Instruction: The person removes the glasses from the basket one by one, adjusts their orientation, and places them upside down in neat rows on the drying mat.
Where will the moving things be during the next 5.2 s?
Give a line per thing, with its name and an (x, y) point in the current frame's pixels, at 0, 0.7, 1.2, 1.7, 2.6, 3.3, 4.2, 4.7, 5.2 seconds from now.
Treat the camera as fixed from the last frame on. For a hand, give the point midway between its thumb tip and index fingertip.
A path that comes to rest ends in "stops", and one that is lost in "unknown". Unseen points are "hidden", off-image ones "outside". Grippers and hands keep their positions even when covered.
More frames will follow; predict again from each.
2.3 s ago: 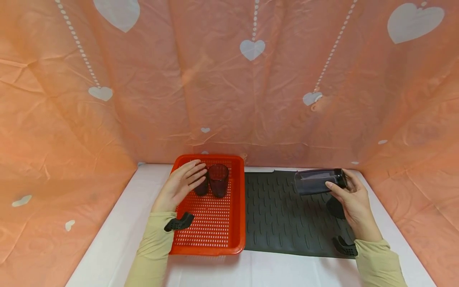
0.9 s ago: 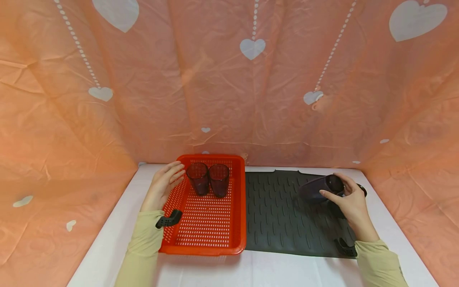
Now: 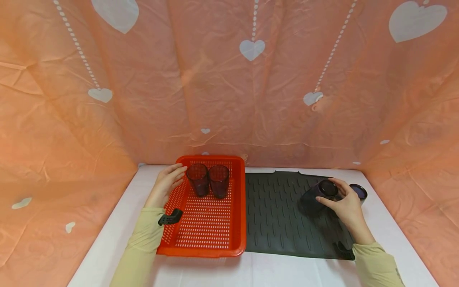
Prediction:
left hand: (180, 166) (183, 166) (183, 166) (185, 165) (190, 165) (196, 170) (197, 172) (193, 174) (188, 176)

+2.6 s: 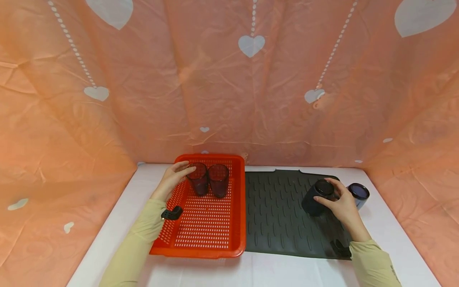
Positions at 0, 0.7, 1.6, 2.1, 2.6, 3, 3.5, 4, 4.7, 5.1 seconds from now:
dark translucent drinking glass: (198, 179) (198, 179) (197, 179) (195, 180) (191, 183) (188, 183) (184, 180) (187, 175) (205, 170) (217, 166)
left hand: (189, 164) (195, 170) (196, 172) (192, 173) (187, 175) (182, 174) (174, 170) (175, 166) (186, 162) (198, 158)

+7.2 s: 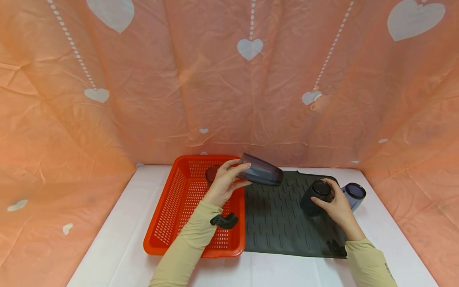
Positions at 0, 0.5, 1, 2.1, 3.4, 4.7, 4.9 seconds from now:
dark translucent drinking glass: (260, 171) (262, 171) (263, 171) (264, 170) (271, 172) stops
left hand: (242, 162) (244, 162) (245, 163) (245, 162) (251, 164) stops
right hand: (314, 189) (315, 188) (318, 183) (308, 163) (287, 168) (283, 175) (285, 173)

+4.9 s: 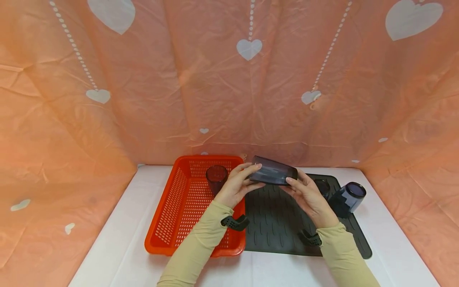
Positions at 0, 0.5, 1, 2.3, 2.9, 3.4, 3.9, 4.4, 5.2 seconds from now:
dark translucent drinking glass: (275, 171) (279, 171) (285, 171) (295, 176) (297, 179) (295, 182) (292, 186) (289, 191) (288, 193)
left hand: (254, 165) (256, 167) (255, 168) (223, 156) (208, 154) (196, 155) (194, 158) (195, 159) (203, 162)
right hand: (285, 172) (290, 170) (296, 168) (305, 170) (304, 172) (299, 174) (293, 178) (288, 182) (287, 184)

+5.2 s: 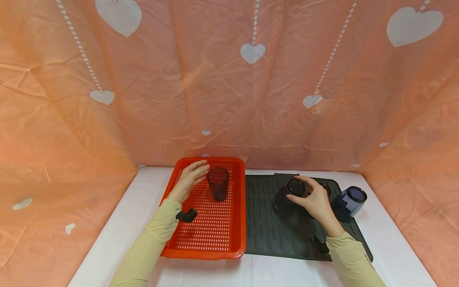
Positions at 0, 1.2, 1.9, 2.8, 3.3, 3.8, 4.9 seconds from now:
left hand: (204, 164) (207, 167) (208, 168) (214, 175) (215, 175) stops

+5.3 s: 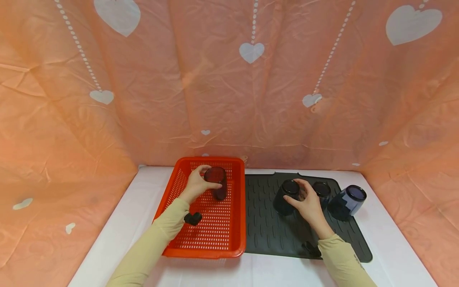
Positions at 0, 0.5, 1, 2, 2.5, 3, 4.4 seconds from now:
dark translucent drinking glass: (216, 183) (212, 186) (209, 186) (209, 181) (211, 180) hidden (236, 178)
left hand: (214, 176) (208, 178) (202, 177) (196, 173) (195, 172) unknown

